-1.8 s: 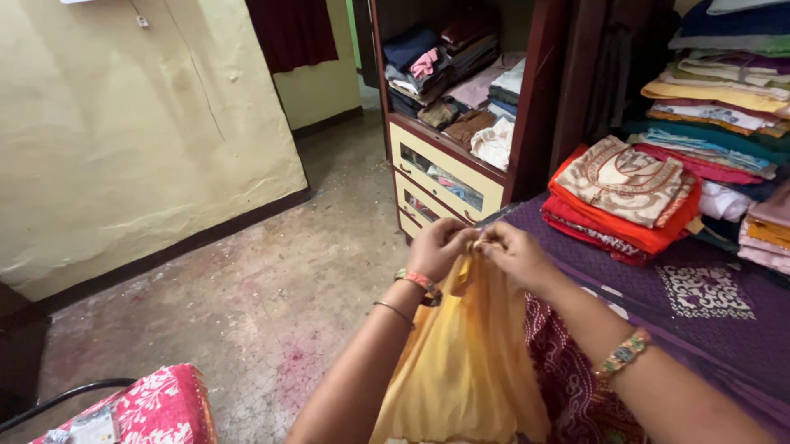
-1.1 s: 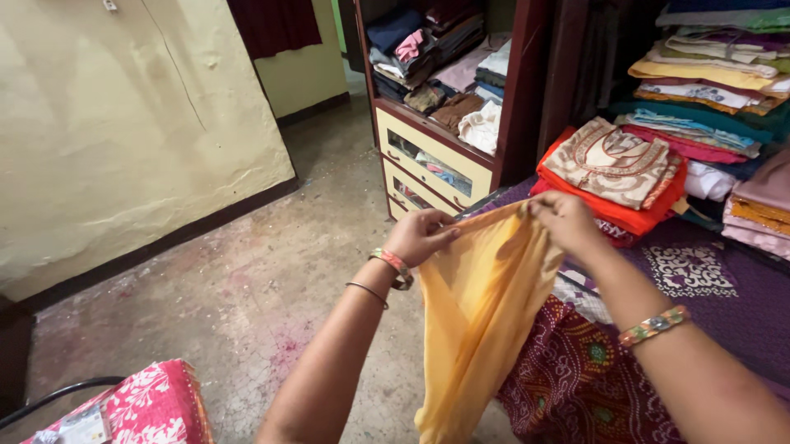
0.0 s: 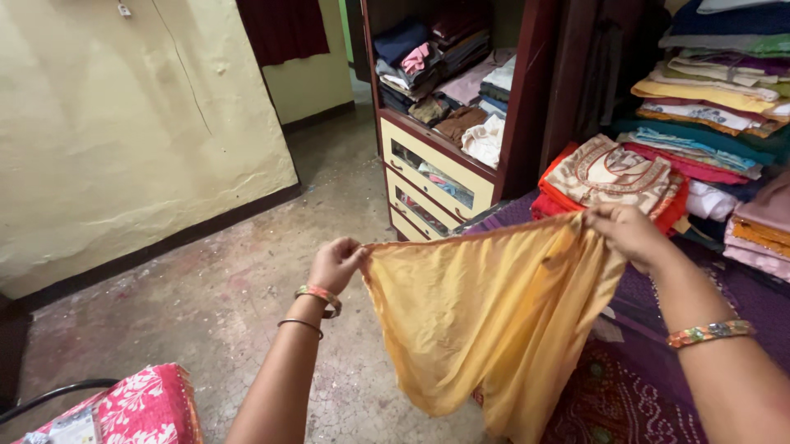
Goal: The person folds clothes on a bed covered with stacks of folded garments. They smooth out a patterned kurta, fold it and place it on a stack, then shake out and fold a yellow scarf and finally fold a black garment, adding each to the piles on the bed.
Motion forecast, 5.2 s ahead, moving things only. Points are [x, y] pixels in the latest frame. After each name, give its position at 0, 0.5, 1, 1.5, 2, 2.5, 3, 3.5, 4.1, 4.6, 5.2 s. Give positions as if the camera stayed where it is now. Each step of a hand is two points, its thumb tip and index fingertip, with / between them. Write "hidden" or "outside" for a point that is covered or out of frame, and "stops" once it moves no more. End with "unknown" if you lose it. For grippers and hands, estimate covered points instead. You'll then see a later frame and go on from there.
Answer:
yellow scarf: [491, 314] [460, 327] [476, 367] [495, 369] [485, 384] [469, 376] [472, 323] [478, 277] [496, 266] [481, 296] [436, 332]
left hand: [368, 250]/[361, 251] [393, 223]/[393, 229] [501, 285]/[503, 282] [493, 280]/[488, 267] [484, 288]/[475, 264] [479, 287]/[470, 260] [472, 270]/[467, 267] [458, 260]/[459, 253] [472, 298]/[469, 298] [396, 257]/[395, 257] [402, 245]/[400, 242]
right hand: [587, 220]/[580, 225] [518, 232]/[523, 219] [499, 285]/[487, 277] [523, 281]/[525, 279] [492, 287]/[493, 276] [486, 275]/[479, 269] [478, 204]/[465, 204] [499, 147]/[487, 145] [541, 109]/[526, 110] [616, 166]/[607, 160] [521, 227]/[518, 209]

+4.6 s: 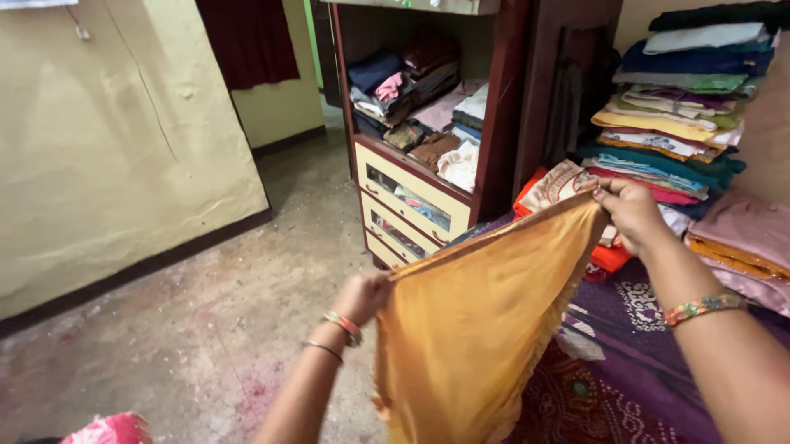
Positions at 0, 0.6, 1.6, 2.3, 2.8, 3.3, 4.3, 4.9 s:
yellow scarf: [475, 321] [433, 360] [466, 318] [464, 309] [436, 335] [413, 366] [368, 396] [434, 395]
left hand: [388, 285]/[388, 285] [396, 273]/[394, 270] [423, 310]/[425, 296] [366, 343]/[366, 334] [301, 294]/[300, 286] [231, 294]/[232, 297] [418, 318]/[417, 321] [415, 330]/[415, 328]
right hand: [594, 191]/[586, 186] [511, 251]/[506, 234] [477, 189]/[468, 184] [538, 186]/[531, 179] [551, 233]/[544, 231] [496, 286]/[495, 289] [428, 312]/[425, 303] [449, 305]/[438, 299]

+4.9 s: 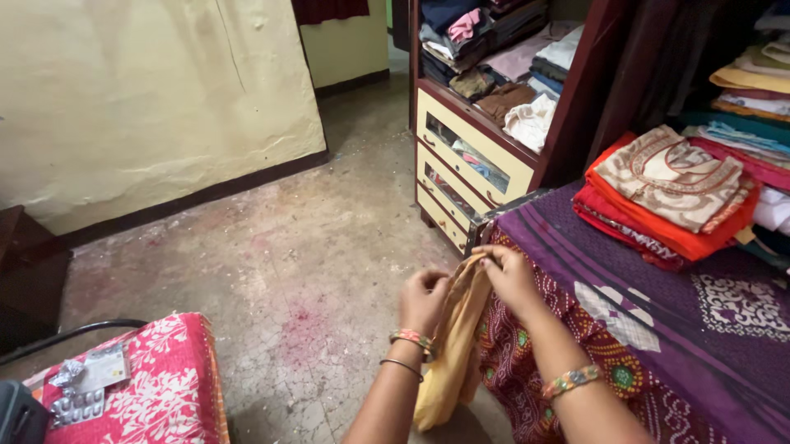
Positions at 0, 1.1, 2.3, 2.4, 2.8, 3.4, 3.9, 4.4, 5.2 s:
yellow scarf: [454, 345] [496, 312] [491, 307] [491, 314] [473, 313] [469, 290] [488, 277] [488, 269] [460, 273]
left hand: [445, 282]/[445, 280] [475, 291]/[480, 287] [402, 299]/[390, 278] [389, 299]/[379, 288] [375, 218]/[376, 219] [365, 240]/[373, 220] [377, 233]/[396, 237] [388, 237]/[374, 229] [353, 167]/[348, 161]
right hand: [484, 264]/[473, 256] [535, 215]/[521, 212] [576, 201]/[563, 194] [584, 207]/[573, 200] [586, 220]/[577, 213] [602, 189]/[594, 183] [617, 144]/[608, 141] [625, 124]/[617, 120] [616, 143]/[606, 139]

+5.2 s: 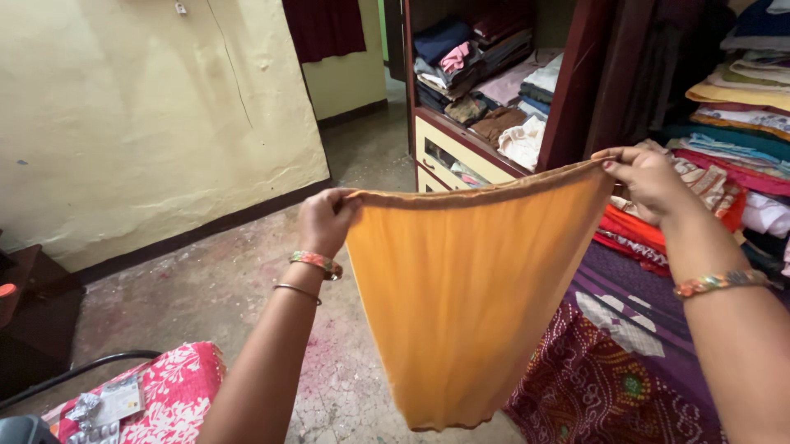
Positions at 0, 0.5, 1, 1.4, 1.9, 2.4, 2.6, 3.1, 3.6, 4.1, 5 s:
yellow scarf: [467, 296] [469, 289] [464, 311] [464, 299] [439, 307] [522, 358] [517, 387] [498, 417] [419, 412] [380, 395] [404, 379]
left hand: [357, 200]/[352, 195] [331, 193]/[335, 189] [342, 220]/[352, 216] [427, 237]/[423, 237] [471, 259]/[484, 259] [503, 330]/[501, 325] [488, 365]/[477, 361] [464, 363]/[453, 348] [361, 358]/[348, 346] [336, 324]/[355, 311] [345, 303]/[367, 283]
right hand: [604, 162]/[594, 159] [617, 167]/[604, 169] [566, 192]/[556, 188] [480, 218]/[476, 212] [480, 265]/[482, 246] [536, 299]/[531, 279] [527, 311]/[521, 294] [493, 334]/[480, 319] [445, 332]/[430, 318] [441, 327]/[425, 310] [446, 287]/[425, 273]

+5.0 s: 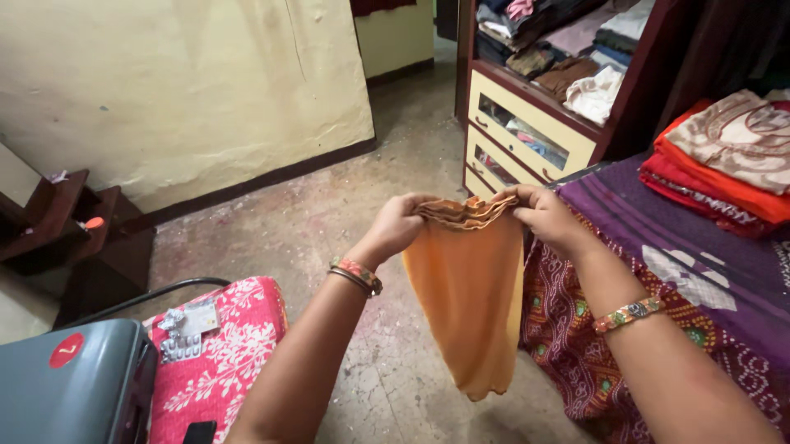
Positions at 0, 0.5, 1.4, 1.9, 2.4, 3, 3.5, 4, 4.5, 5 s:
yellow scarf: [469, 290] [450, 302] [405, 264] [443, 300] [478, 299] [515, 312] [494, 314] [515, 307] [641, 284] outside
left hand: [421, 218]/[441, 204] [475, 201]/[464, 207] [297, 159]/[311, 165] [385, 282]/[403, 296] [435, 265]/[456, 281] [471, 227]/[474, 230] [468, 246]/[470, 248] [488, 228]/[487, 231] [624, 202]/[619, 204] outside
right hand: [514, 214]/[494, 200] [483, 184]/[478, 163] [439, 262]/[428, 261] [460, 213]/[444, 219] [514, 216]/[490, 223] [565, 234]/[554, 244] [531, 271]/[523, 266] [578, 249]/[570, 250] [744, 244]/[753, 233] outside

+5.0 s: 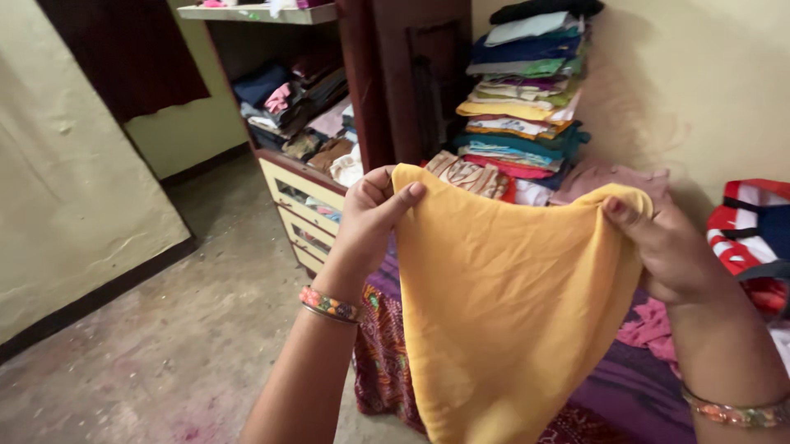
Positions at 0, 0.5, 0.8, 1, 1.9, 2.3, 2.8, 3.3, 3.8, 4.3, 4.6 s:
yellow scarf: [506, 302] [550, 206] [562, 165] [536, 247] [537, 283] [533, 278] [535, 276] [558, 278] [545, 294] [540, 292] [538, 297]
left hand: [415, 190]/[419, 184] [500, 89]/[502, 89] [495, 143]/[502, 141] [476, 232]/[481, 234] [509, 241]/[501, 223] [503, 320]/[510, 283] [498, 306]/[511, 284] [517, 231]/[524, 230] [522, 242]/[523, 245] [498, 294]/[512, 280] [525, 295]/[530, 275]
right hand: [617, 205]/[587, 210] [659, 93]/[639, 98] [647, 149]/[626, 152] [601, 246]/[584, 248] [592, 250]/[582, 255] [544, 334]/[544, 290] [557, 307]/[548, 294] [600, 254]/[588, 249] [583, 262]/[581, 256] [559, 317]/[561, 304] [549, 298]/[555, 289]

